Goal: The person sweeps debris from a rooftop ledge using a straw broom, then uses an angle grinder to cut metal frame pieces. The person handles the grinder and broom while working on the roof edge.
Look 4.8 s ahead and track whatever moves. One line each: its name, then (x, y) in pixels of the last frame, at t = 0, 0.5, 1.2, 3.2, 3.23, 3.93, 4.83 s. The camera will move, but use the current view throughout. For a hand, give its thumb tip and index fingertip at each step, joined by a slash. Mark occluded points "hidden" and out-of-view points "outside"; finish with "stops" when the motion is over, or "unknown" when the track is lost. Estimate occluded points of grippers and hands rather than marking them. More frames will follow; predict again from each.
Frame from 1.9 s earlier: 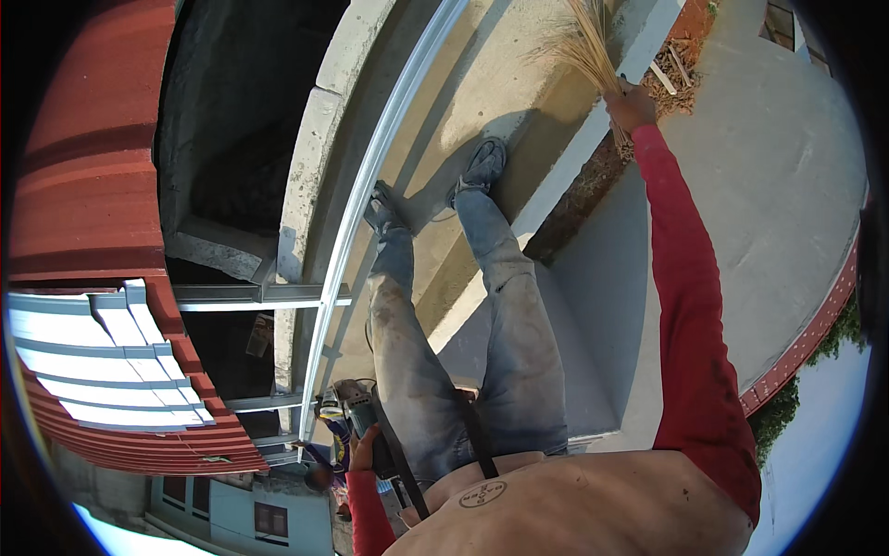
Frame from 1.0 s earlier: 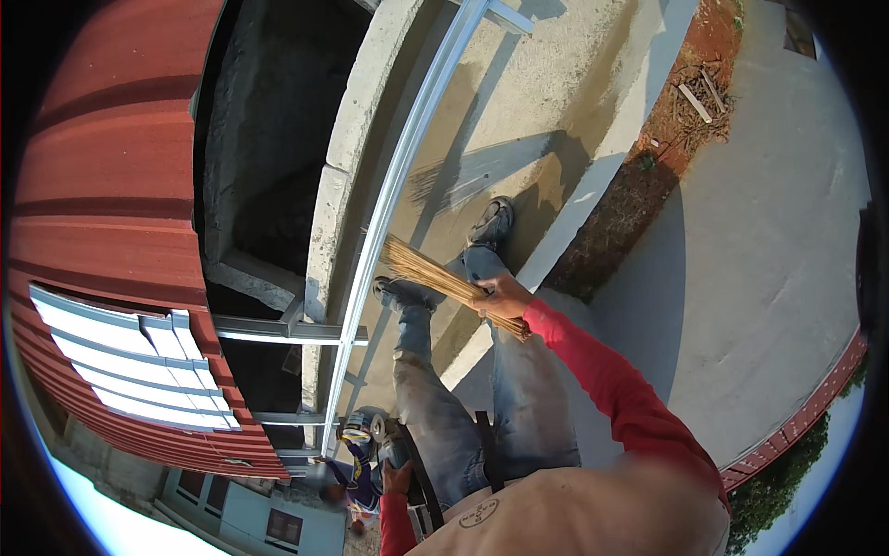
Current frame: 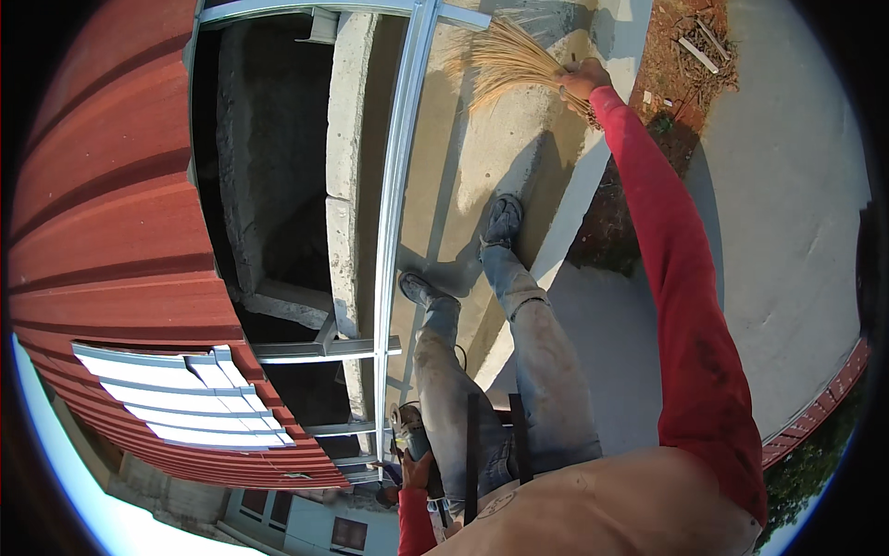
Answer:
straw broom: (535, 67) (530, 277) (576, 84) (524, 213) (507, 173) (483, 158) (531, 82)
teal angle grinder: (415, 442) (353, 381) (306, 335) (317, 292) (296, 295) (311, 289) (382, 299)
left hand: (432, 452)/(417, 448) (360, 397)/(357, 392) (310, 352)/(311, 354) (318, 295)/(322, 309) (310, 299)/(314, 313) (319, 297)/(326, 313) (395, 295)/(382, 305)
right hand: (551, 75)/(556, 81) (540, 340)/(546, 325) (577, 71)/(577, 71) (504, 198)/(499, 210) (503, 159)/(499, 173) (496, 143)/(490, 147) (563, 96)/(557, 85)

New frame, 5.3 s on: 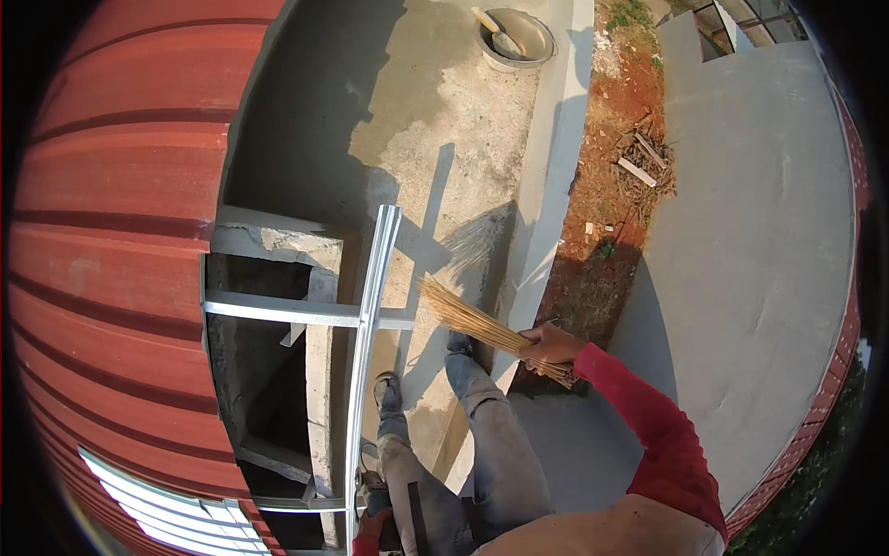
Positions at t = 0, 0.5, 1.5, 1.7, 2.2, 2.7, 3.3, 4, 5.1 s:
straw broom: (486, 328) (504, 166) (474, 129) (471, 208) (389, 171) (418, 191) (452, 163) (508, 79) (494, 133)
teal angle grinder: (376, 500) (392, 503) (412, 481) (403, 463) (446, 460) (446, 458) (428, 448) (396, 415) (238, 160)
left hand: (389, 506)/(371, 506) (409, 507)/(391, 504) (425, 488)/(406, 486) (415, 472)/(406, 470) (462, 468)/(447, 476) (470, 450)/(454, 464) (450, 452)/(432, 461) (419, 420)/(393, 434) (237, 165)/(227, 180)
right hand: (517, 350)/(514, 340) (533, 194)/(539, 183) (515, 167)/(518, 155) (523, 227)/(524, 209) (436, 164)/(438, 160) (464, 188)/(465, 181) (495, 154)/(495, 152) (541, 103)/(550, 105) (476, 124)/(479, 142)

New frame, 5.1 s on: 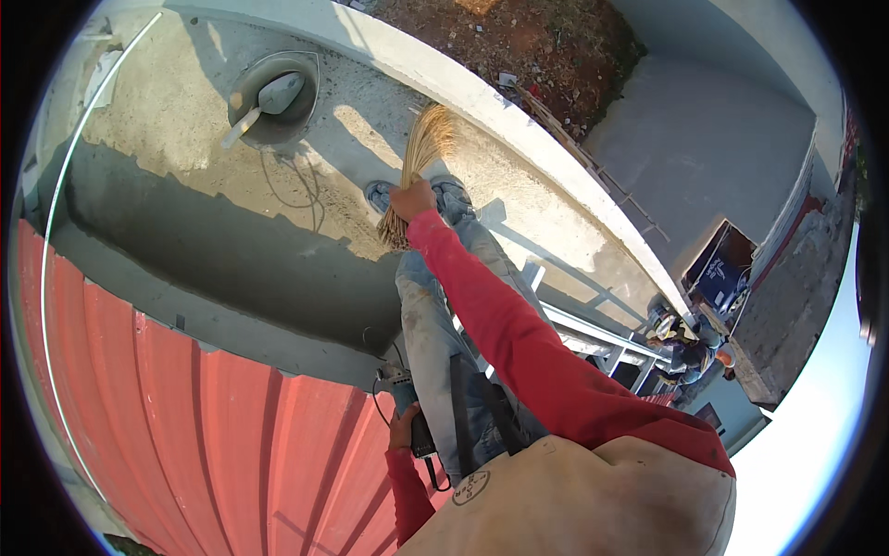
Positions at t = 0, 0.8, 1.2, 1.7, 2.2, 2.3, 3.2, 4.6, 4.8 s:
straw broom: (414, 164) (407, 197) (469, 201) (554, 249) (405, 184) (437, 191) (400, 127) (449, 211) (395, 109)
teal angle grinder: (406, 399) (387, 388) (378, 393) (381, 365) (405, 371) (418, 370) (543, 339) (568, 265) (541, 275)
left hand: (415, 405)/(415, 404) (403, 396)/(385, 393) (407, 385)/(391, 383) (393, 379)/(376, 377) (420, 376)/(408, 376) (430, 374)/(417, 374) (568, 344)/(535, 348) (592, 275)/(563, 269) (572, 279)/(532, 283)
right hand: (404, 189)/(418, 179) (423, 238)/(426, 217) (476, 198)/(471, 205) (525, 247)/(520, 256) (429, 227)/(432, 200) (471, 236)/(471, 205) (451, 93)/(452, 79) (485, 162)/(480, 149) (450, 73)/(450, 64)

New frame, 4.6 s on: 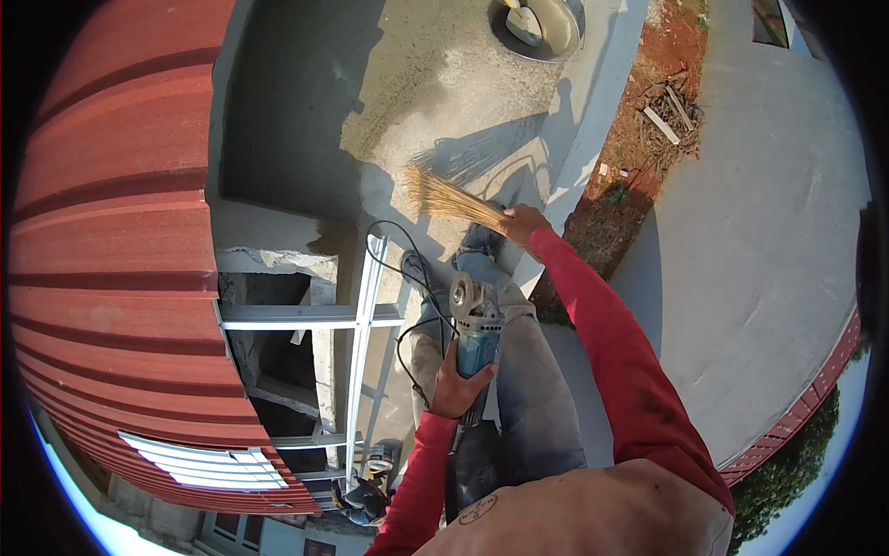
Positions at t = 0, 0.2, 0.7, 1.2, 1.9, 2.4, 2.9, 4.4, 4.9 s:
straw broom: (465, 206) (561, 134) (564, 129) (532, 171) (325, 526) hidden hidden hidden hidden
teal angle grinder: (476, 341) (463, 321) (487, 247) (396, 420) (322, 507) (360, 551) outside (360, 554) (314, 551)
left hand: (490, 366)/(462, 340) (483, 351)/(443, 318) (524, 302)/(486, 235) (415, 445)/(417, 411) (337, 527)/(315, 490) outside/(357, 543) outside/(406, 551) outside/(357, 550) outside/(313, 548)
right hand: (504, 223)/(507, 215) (583, 172)/(585, 170) (584, 172)/(591, 166) (533, 219)/(555, 205) (330, 443)/(333, 445) (228, 415)/(250, 414) (222, 472)/(235, 471) outside (328, 555)/(317, 544)

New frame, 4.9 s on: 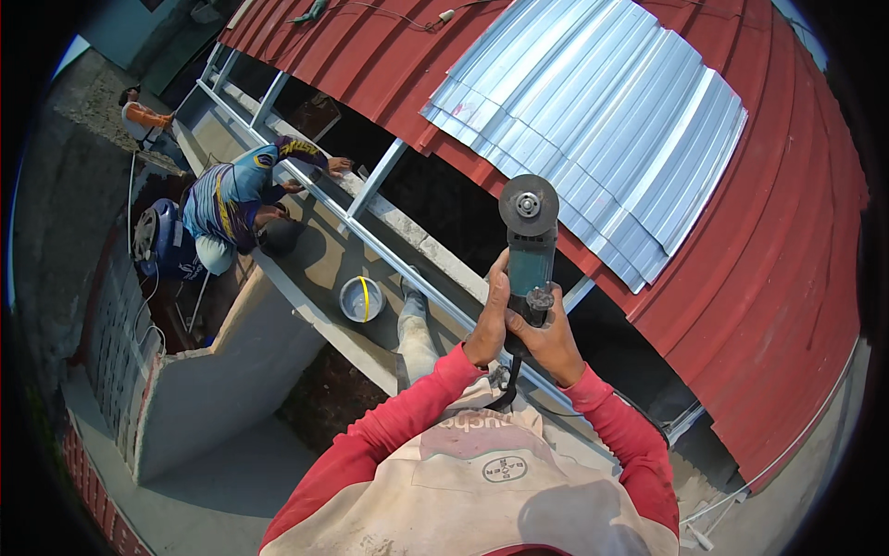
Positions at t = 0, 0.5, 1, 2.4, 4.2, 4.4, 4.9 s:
teal angle grinder: (529, 261) (567, 146) (553, 79) stops
white extension cord socket: (446, 15) (446, 15) (446, 15) (445, 21) (444, 21) (447, 25) outside
left hand: (496, 273)/(517, 245) (472, 168)/(493, 179) (378, 148)/(385, 153) (446, 28)/(435, 28) (423, 25)/(408, 18) (451, 22)/(442, 14) outside
right hand: (508, 313)/(529, 285) (548, 155)/(550, 163) (538, 85)/(553, 95) (540, 89)/(559, 91) (541, 87)/(561, 91) (535, 88)/(555, 90) (533, 91)/(554, 90)

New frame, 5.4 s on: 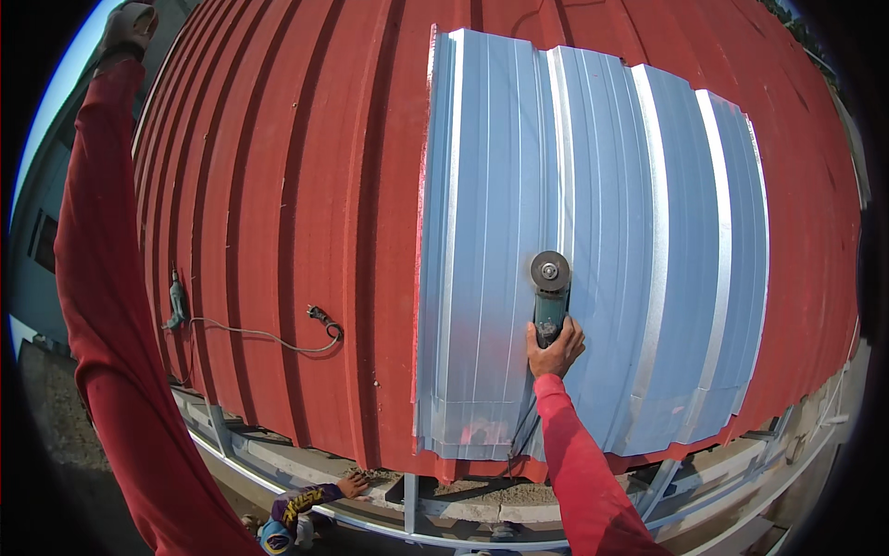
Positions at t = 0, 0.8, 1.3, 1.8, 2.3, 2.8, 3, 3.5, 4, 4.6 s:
teal angle grinder: (550, 306) (551, 289) (675, 518) hidden hidden hidden hidden hidden hidden hidden
white extension cord socket: (144, 19) outside hidden hidden hidden hidden hidden hidden hidden hidden
right hand: (536, 328)/(570, 318) (536, 320)/(560, 313) (679, 532)/(658, 524) unknown

